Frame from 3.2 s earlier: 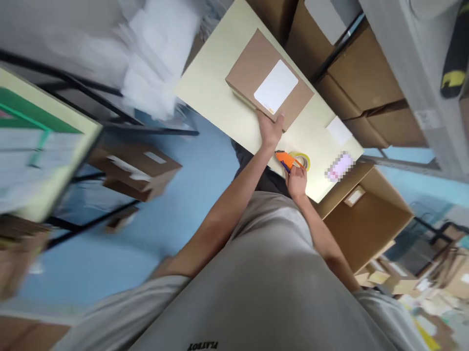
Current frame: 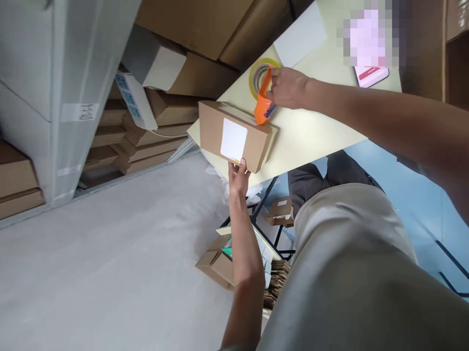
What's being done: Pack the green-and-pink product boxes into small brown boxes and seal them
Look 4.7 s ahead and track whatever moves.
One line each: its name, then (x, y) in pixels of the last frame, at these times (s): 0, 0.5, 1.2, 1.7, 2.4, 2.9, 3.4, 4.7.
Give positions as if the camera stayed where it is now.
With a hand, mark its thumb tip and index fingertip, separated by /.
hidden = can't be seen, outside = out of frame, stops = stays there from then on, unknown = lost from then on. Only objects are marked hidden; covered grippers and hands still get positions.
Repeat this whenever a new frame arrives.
small brown cardboard box with white label: (237, 136) (241, 147) (242, 147) (231, 153) (228, 153) (232, 153) (227, 149) (196, 191)
orange tape dispenser with yellowish tape roll: (264, 91) (271, 162) (284, 106) (273, 137) (294, 99) (274, 113) (275, 111) outside
left hand: (246, 156)/(237, 150) (232, 138)/(212, 136) (234, 136)/(214, 134) (240, 134)/(218, 130) (248, 138)/(227, 130) (256, 143)/(234, 133) (259, 140)/(237, 128) (128, 140)/(66, 110)
right hand: (284, 101)/(277, 95) (278, 171)/(276, 171) (297, 116)/(290, 112) (283, 142)/(280, 142) (304, 110)/(293, 101) (261, 126)/(268, 128) (261, 133)/(267, 125) outside

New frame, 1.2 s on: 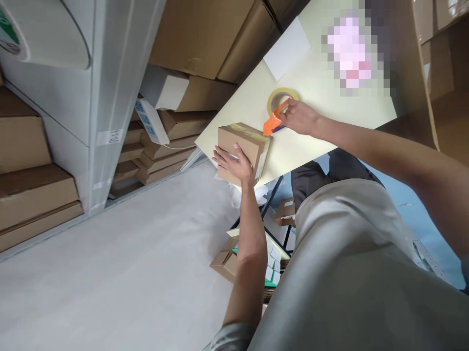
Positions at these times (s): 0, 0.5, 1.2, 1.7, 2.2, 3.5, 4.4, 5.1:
small brown cardboard box with white label: (243, 153) (233, 159) (231, 159) (234, 159) (229, 156) (203, 196) (231, 158) (230, 160)
orange tape dispenser with yellowish tape roll: (279, 111) (271, 140) (288, 103) (271, 118) (272, 115) (14, 44) (52, 78) (52, 78)
left hand: (234, 144)/(217, 143) (239, 141)/(219, 139) (247, 144)/(227, 139) (254, 148)/(235, 141) (257, 145)/(236, 136) (145, 157)/(98, 138) (251, 167)/(251, 157) (190, 125)/(202, 133)
right hand: (291, 120)/(284, 116) (280, 145)/(278, 145) (297, 114)/(286, 107) (259, 132)/(266, 133) (258, 139)/(263, 131) outside (259, 150)/(258, 147) (262, 146)/(260, 157)

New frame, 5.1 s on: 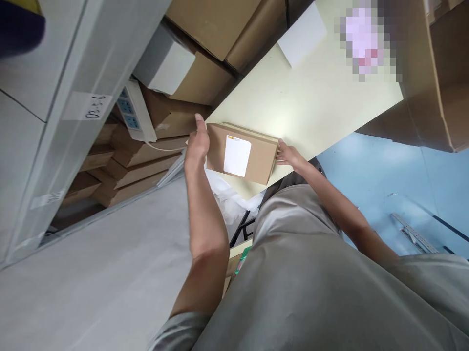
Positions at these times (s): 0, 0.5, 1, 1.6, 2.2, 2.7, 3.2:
small brown cardboard box with white label: (241, 153) (267, 140) (273, 143) (274, 139) (274, 131) (270, 130) (270, 130)
left hand: (194, 112)/(203, 126) (239, 150)/(244, 160) (255, 147)/(256, 158) (259, 165)/(254, 148) (269, 159)/(256, 148) (266, 147)/(228, 138) (305, 34)/(288, 42)
right hand: (279, 133)/(271, 150) (307, 122)/(297, 118) (296, 127)/(304, 110) (299, 140)/(298, 121) (304, 142)/(301, 123) (324, 109)/(315, 95) (312, 23)/(314, 17)

